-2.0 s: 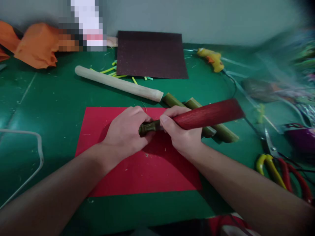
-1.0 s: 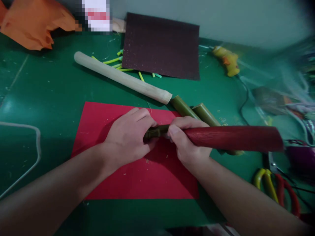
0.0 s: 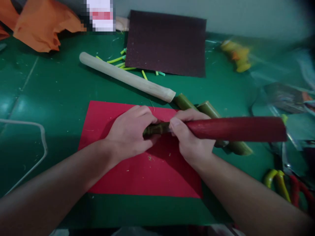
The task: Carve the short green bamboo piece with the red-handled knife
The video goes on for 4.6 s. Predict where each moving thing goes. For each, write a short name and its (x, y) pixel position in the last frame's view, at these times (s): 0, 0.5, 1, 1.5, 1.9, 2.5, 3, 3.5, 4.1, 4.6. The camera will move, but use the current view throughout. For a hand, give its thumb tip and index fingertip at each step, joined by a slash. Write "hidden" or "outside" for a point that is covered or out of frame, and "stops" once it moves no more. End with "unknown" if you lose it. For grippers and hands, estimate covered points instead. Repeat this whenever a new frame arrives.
red-handled carving knife: (224, 129) (221, 121) (221, 124) (220, 124) (219, 121) (218, 122) (219, 122) (219, 124) stops
left hand: (155, 131)/(156, 127) (157, 130)/(153, 126) (156, 131)/(152, 128) (155, 131)/(152, 128) (155, 131)/(152, 128) (157, 130)/(151, 127) stops

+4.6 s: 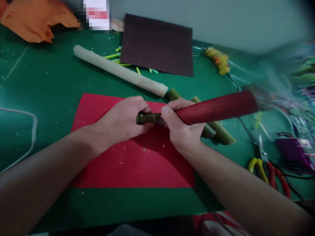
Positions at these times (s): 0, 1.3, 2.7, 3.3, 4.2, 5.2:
red-handled carving knife: (207, 110) (207, 113) (207, 115) (209, 114) (206, 112) (197, 109)

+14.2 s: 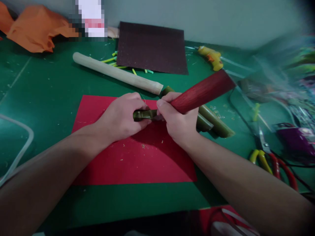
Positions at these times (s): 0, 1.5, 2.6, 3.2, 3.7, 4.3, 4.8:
red-handled carving knife: (195, 96) (195, 100) (195, 100) (197, 99) (198, 99) (198, 100) (198, 102)

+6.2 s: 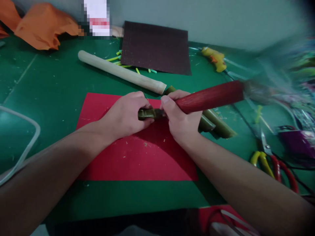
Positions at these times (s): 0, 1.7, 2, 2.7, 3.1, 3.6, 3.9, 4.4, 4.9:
red-handled carving knife: (202, 100) (176, 100) (154, 96) (118, 91) (112, 95) (100, 91) (102, 106) (111, 96) (113, 93)
short green bamboo piece: (152, 113) hidden (149, 115) (144, 115) (144, 114) (142, 118) stops
left hand: (151, 119)/(147, 115) (177, 109)/(175, 96) unknown
right hand: (162, 96)/(164, 110) (147, 107)/(159, 107) (162, 95)/(159, 100) (152, 110)/(155, 106) (148, 119)/(150, 114) (138, 125)/(143, 118) (140, 124)/(142, 118) (139, 125)/(143, 122) (140, 122)/(144, 120)

